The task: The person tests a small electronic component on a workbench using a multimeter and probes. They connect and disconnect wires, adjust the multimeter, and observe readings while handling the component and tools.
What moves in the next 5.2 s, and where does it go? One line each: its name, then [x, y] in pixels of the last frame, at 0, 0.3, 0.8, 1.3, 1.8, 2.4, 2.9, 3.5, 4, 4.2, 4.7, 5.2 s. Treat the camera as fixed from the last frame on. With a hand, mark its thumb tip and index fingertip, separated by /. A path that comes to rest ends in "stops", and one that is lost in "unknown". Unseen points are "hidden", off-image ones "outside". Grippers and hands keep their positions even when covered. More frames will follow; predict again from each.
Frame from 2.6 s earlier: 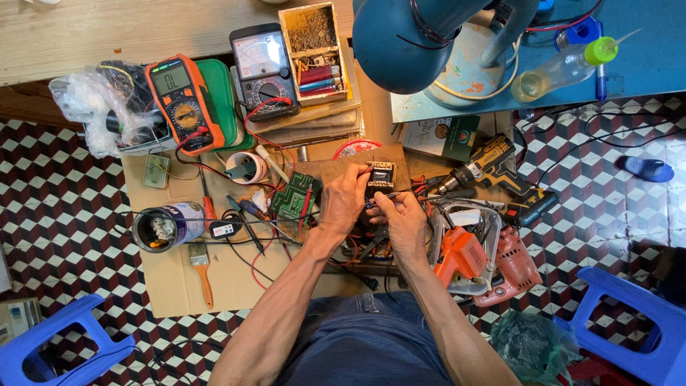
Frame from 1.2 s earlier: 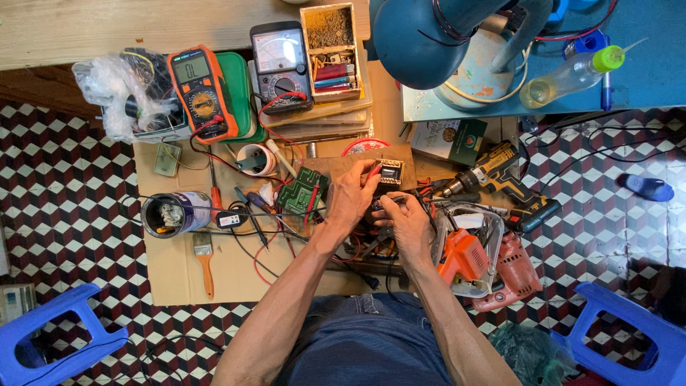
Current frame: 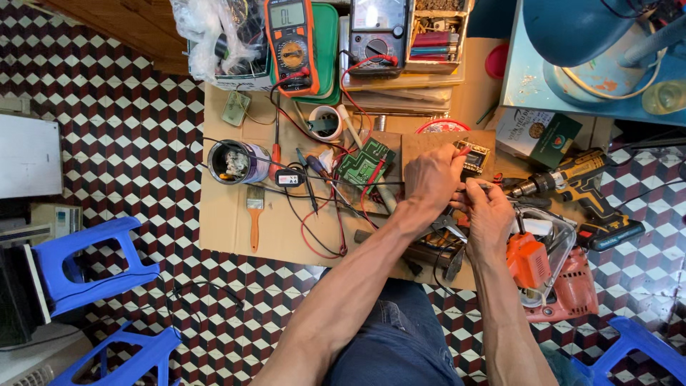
red alligator clip lead: [462, 152] [364, 181] [239, 217] [254, 215] [261, 216] [270, 217] stops
black alligator clip lead: [465, 187] [379, 205] [262, 230] [275, 227] [291, 226] [280, 238] stops
red multimeter probe: hidden hidden hidden hidden [488, 175] [513, 215] [565, 211] [614, 267] [534, 261] [523, 204] [512, 211] [544, 193]
black multimeter probe: hidden hidden hidden hidden hidden hidden hidden hidden hidden [407, 235] [443, 226] [461, 186]
small transformer: [472, 157] [483, 145] stops
soldering iron with pale handle: [379, 184] [379, 184] [379, 184] [379, 184] [379, 184] [379, 184] [379, 184] [400, 194] [400, 188] [396, 198] [370, 120] [370, 120]
left hand: [468, 155]/[458, 155] [360, 206]/[367, 200] [234, 218]/[243, 214] [250, 214]/[261, 211] [266, 209]/[252, 204] [371, 228]/[371, 218] [316, 252]/[318, 248] [399, 200]/[394, 205] [398, 185]/[405, 191] [401, 197]/[403, 205] [436, 217]/[435, 205] [475, 154]/[478, 143]
right hand: [474, 181]/[468, 179] [400, 216]/[400, 208] [369, 229]/[381, 220] [401, 222]/[398, 217] [493, 210]/[481, 209] [519, 242]/[509, 230] [534, 225]/[531, 221] [595, 270]/[588, 268] [538, 259]/[533, 260] [516, 213]/[520, 211] [505, 219]/[512, 218] [529, 198]/[522, 184]

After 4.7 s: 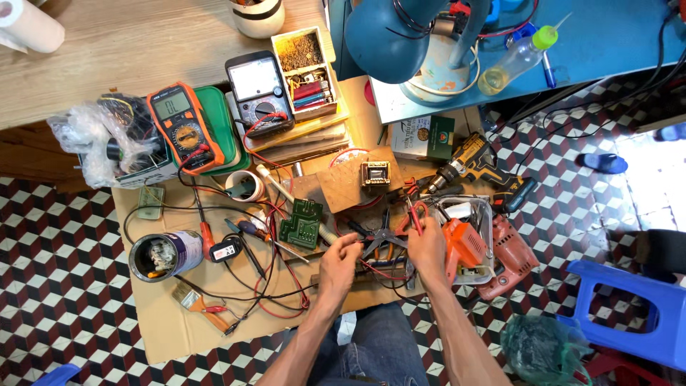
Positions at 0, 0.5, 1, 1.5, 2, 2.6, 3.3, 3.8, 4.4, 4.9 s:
red multimeter probe: [415, 218] [413, 196] [402, 171] [393, 165] [386, 167] hidden hidden hidden hidden hidden
black multimeter probe: [367, 251] [358, 213] [353, 173] [355, 170] [355, 168] hidden hidden hidden hidden hidden
left hand: [356, 246]/[355, 236] [357, 185]/[359, 176] [364, 166]/[361, 159] [365, 163]/[364, 157] [362, 162]/[362, 156] [365, 164]/[365, 155] [362, 167]/[363, 158] stops
right hand: [413, 226]/[418, 224] [404, 204]/[398, 195] [405, 174]/[399, 172] [396, 165]/[389, 160] [386, 168]/[383, 157] [389, 166]/[385, 158] [389, 170]/[383, 162] stops

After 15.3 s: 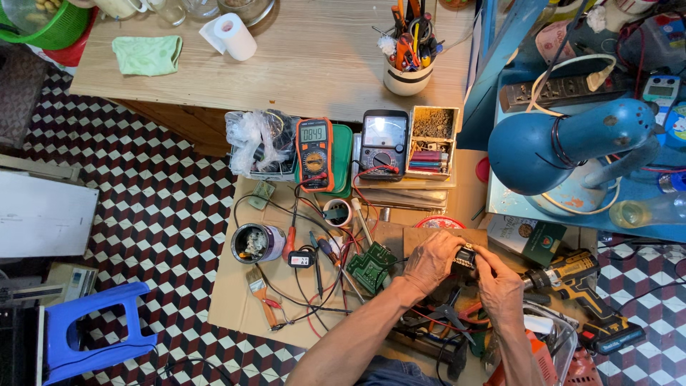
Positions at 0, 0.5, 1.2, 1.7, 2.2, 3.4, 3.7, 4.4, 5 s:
red alligator clip lead: [271, 303] [271, 303] [271, 303] [271, 303] [271, 303] [271, 303] [271, 303] [411, 317] [453, 277]
black alligator clip lead: [279, 326] [279, 326] [279, 326] [279, 326] [279, 326] [279, 325] [274, 335] [419, 361] [457, 300]
red multimeter probe: hidden hidden hidden hidden [495, 292] [446, 321] [446, 321] hidden hidden
left hand: [456, 251]/[461, 241] [455, 253]/[461, 241] [455, 242]/[459, 237] [455, 241]/[460, 236] [424, 269]/[428, 264] [290, 318]/[289, 311] [297, 328]/[293, 322] [396, 299]/[405, 287] [434, 274]/[442, 267]
right hand: [479, 259]/[473, 248] [479, 259]/[474, 247] [478, 252]/[473, 242] [477, 252]/[472, 241] [488, 299]/[496, 283] [359, 335]/[359, 321] [354, 347]/[355, 335] [451, 321]/[426, 307] [482, 285]/[471, 271]

